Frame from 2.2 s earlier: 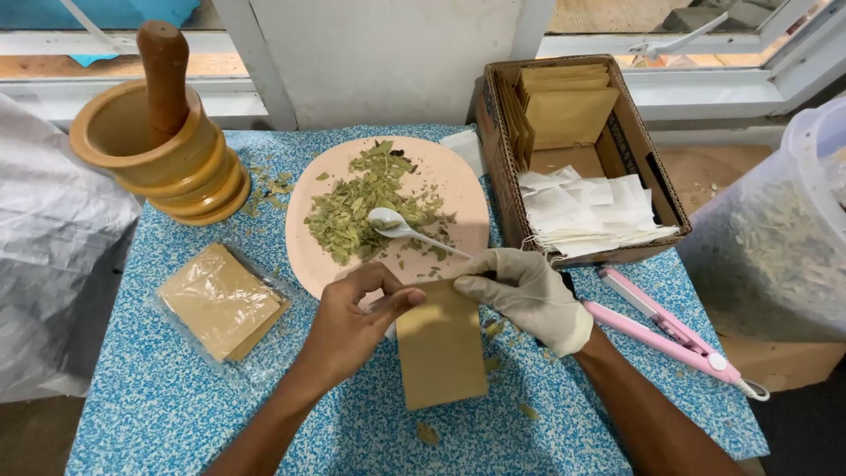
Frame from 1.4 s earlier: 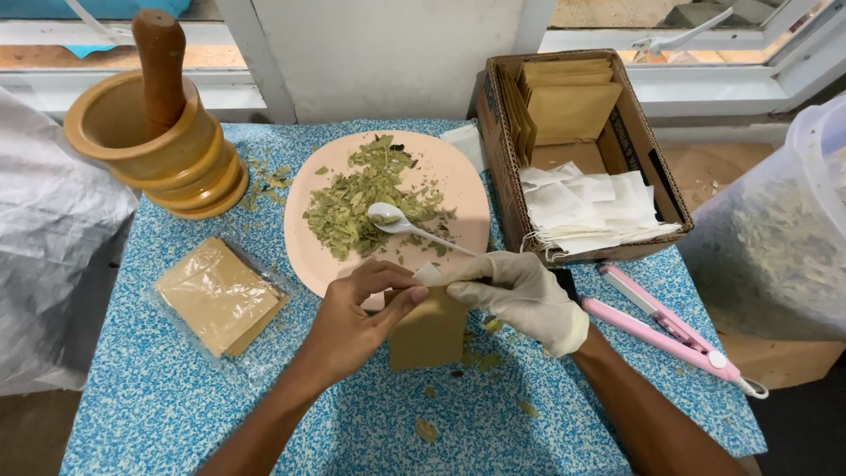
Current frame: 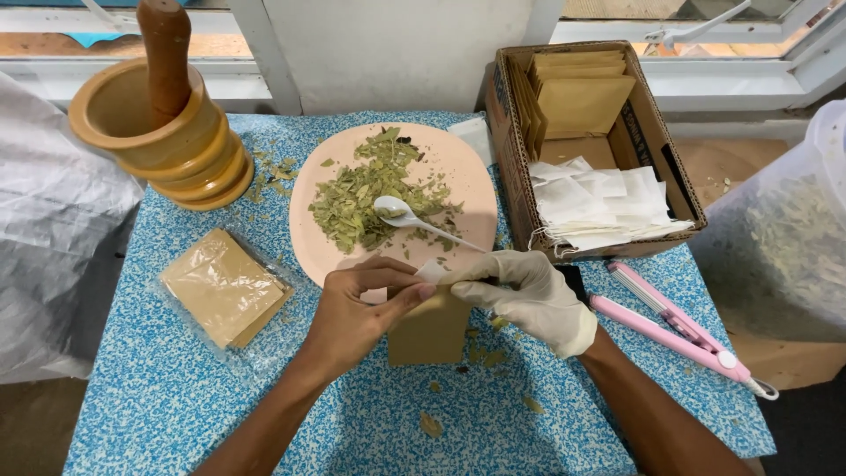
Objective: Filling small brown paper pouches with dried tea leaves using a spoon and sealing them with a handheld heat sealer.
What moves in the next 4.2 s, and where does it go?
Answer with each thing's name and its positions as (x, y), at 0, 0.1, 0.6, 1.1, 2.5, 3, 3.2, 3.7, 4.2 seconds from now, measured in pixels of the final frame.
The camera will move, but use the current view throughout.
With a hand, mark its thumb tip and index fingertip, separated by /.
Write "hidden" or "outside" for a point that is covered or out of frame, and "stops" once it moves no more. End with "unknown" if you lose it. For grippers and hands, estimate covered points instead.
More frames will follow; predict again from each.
brown paper pouch: (428, 324) (427, 325) (428, 328) (425, 328) (425, 344) (456, 279) (459, 201) (403, 237) (414, 226)
white filled tea bag: (430, 271) (430, 272) (434, 271) (431, 272) (446, 290) (379, 250) (373, 244) (386, 291) (384, 289)
left hand: (427, 290)/(428, 291) (426, 290)/(427, 290) (427, 287)/(432, 288) (427, 289)/(428, 287) (440, 311)/(435, 307) (369, 246)/(386, 245) (371, 247)/(371, 249) (436, 278)/(408, 278) (421, 269)/(420, 274)
right hand: (452, 291)/(448, 279) (452, 291)/(450, 279) (447, 292)/(440, 276) (456, 298)/(446, 287) (463, 308)/(447, 304) (503, 272)/(495, 273) (544, 221)/(535, 209) (434, 271)/(422, 252) (438, 267)/(425, 249)

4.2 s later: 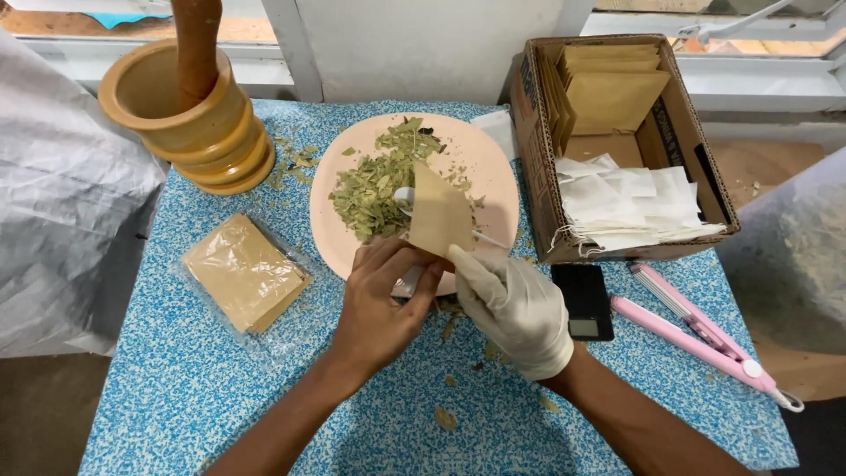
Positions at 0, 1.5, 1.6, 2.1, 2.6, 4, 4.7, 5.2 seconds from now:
brown paper pouch: (440, 218) (442, 224) (437, 224) (438, 229) (439, 229) (454, 256) (468, 236) (476, 231)
white filled tea bag: (407, 280) (371, 267) (366, 267) (367, 268) (364, 265) (417, 218) (372, 263) (404, 279)
left hand: (445, 262)/(444, 267) (408, 239)/(405, 239) (401, 238)/(400, 240) (403, 240)/(389, 259) (401, 236)/(400, 244) (397, 230)/(405, 239) (416, 242)/(418, 243) (415, 249)/(417, 246)
right hand: (463, 261)/(451, 242) (499, 240)/(505, 217) (501, 243)/(505, 221) (489, 247)/(489, 224) (477, 248)/(475, 221) (508, 256)/(492, 240) (525, 235)/(505, 219) (521, 242)/(502, 227)

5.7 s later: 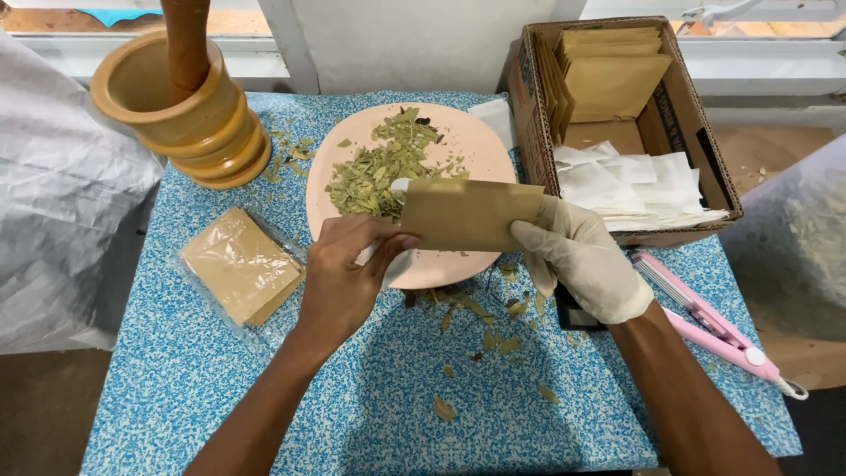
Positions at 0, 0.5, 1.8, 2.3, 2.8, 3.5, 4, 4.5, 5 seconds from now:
brown paper pouch: (471, 216) (472, 217) (457, 242) (440, 265) (422, 274) (447, 301) (415, 259) stops
white filled tea bag: (395, 266) (394, 266) (386, 217) (441, 204) (457, 222) (482, 253) (509, 210) (482, 222) (480, 231)
left hand: (409, 236)/(412, 239) (408, 236)/(408, 238) (382, 217)/(391, 219) (469, 310)/(445, 216) (462, 304)/(459, 232) (468, 337)/(487, 270) (462, 286)/(424, 213) (472, 284)/(420, 211) (469, 287)/(422, 212)
right hand: (520, 231)/(506, 217) (542, 243)/(520, 221) (531, 251)/(503, 234) (503, 273)/(469, 251) (487, 294)/(443, 297) (471, 261)/(472, 250) (508, 221)/(513, 217) (489, 242)/(492, 238) (478, 250)/(485, 241)

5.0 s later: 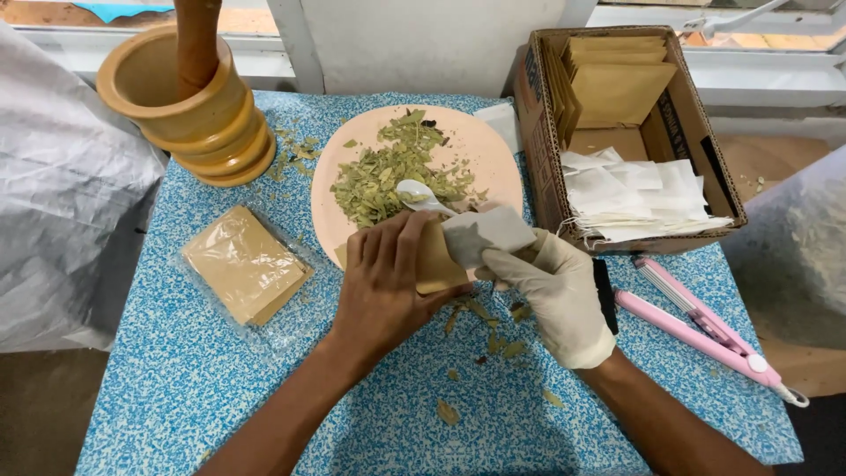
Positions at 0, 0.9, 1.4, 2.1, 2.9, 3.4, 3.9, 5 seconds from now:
brown paper pouch: (423, 260) (413, 265) (419, 270) (420, 272) (436, 301) (439, 302) (440, 307) (433, 295)
white filled tea bag: (486, 234) (472, 257) (478, 269) (480, 270) (487, 274) hidden hidden hidden
left hand: (475, 289)/(430, 214) (462, 300)/(436, 215) (466, 309)/(448, 227) (464, 316)/(445, 230) (467, 352)/(462, 247) (467, 354)/(461, 252) (473, 350)/(467, 255) (471, 349)/(454, 239)
right hand: (485, 253)/(491, 243) (516, 227)/(504, 223) (490, 243)/(486, 229) (498, 262)/(484, 236) (498, 291)/(471, 303) (486, 311)/(469, 324) (488, 313)/(481, 225) (482, 287)/(476, 271)

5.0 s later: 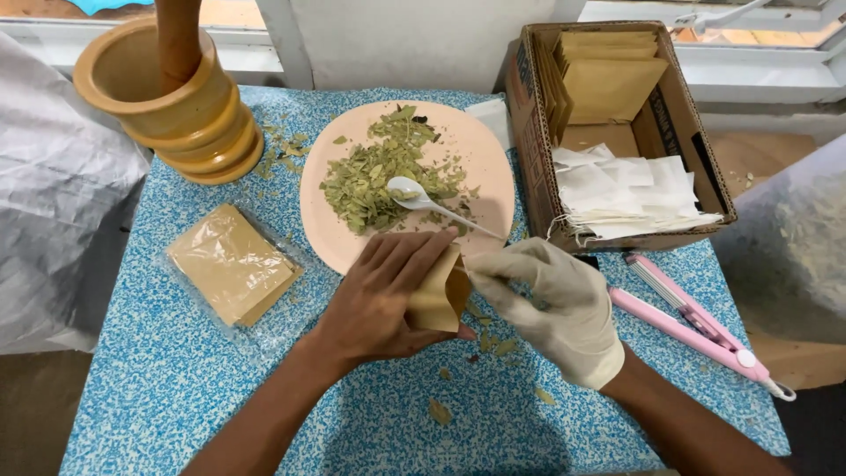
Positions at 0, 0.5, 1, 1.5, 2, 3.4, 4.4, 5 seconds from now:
brown paper pouch: (428, 294) (431, 297) (434, 298) (435, 305) (431, 304) (433, 293) (428, 293) (417, 270)
left hand: (466, 348)/(449, 237) (466, 346)/(455, 242) (466, 351)/(452, 242) (464, 351)/(454, 247) (461, 343)/(452, 245) (464, 323)/(461, 244) (462, 318)/(455, 237) (463, 306)/(448, 223)
right hand: (477, 285)/(472, 269) (468, 334)/(460, 325) (500, 356)/(457, 283) (474, 360)/(445, 312) (463, 383)/(468, 329) (469, 327)/(446, 324) (457, 327)/(442, 292) (435, 286)/(445, 262)

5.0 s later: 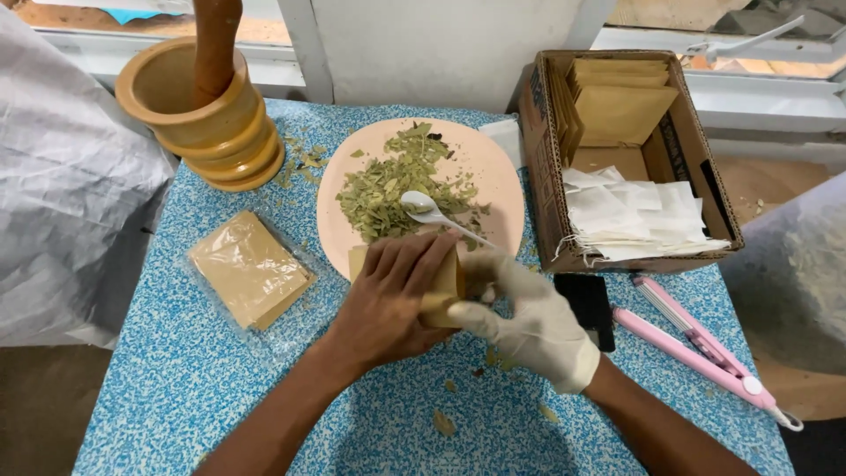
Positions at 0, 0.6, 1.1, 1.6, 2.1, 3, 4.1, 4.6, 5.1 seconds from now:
brown paper pouch: (426, 282) (455, 283) (465, 299) (464, 307) (458, 297) (464, 288) (457, 278) (457, 275) (444, 276)
pink handheld heat sealer: (697, 345) (697, 345) (697, 345) (697, 345) (697, 345) (697, 345) (682, 334) (647, 324) (525, 257)
left hand: (469, 319)/(458, 237) (458, 272)/(445, 264) (456, 272)/(444, 284) (450, 267)/(436, 296) (446, 261)/(442, 269) (447, 264)/(447, 263) (433, 257)/(438, 243) stops
right hand: (444, 298)/(453, 275) (463, 272)/(466, 252) (456, 283)/(461, 259) (467, 284)/(469, 268) (465, 275)/(465, 264) (471, 265)/(476, 252) (640, 344)/(675, 293) (609, 347)/(600, 272) (483, 279)/(495, 213)

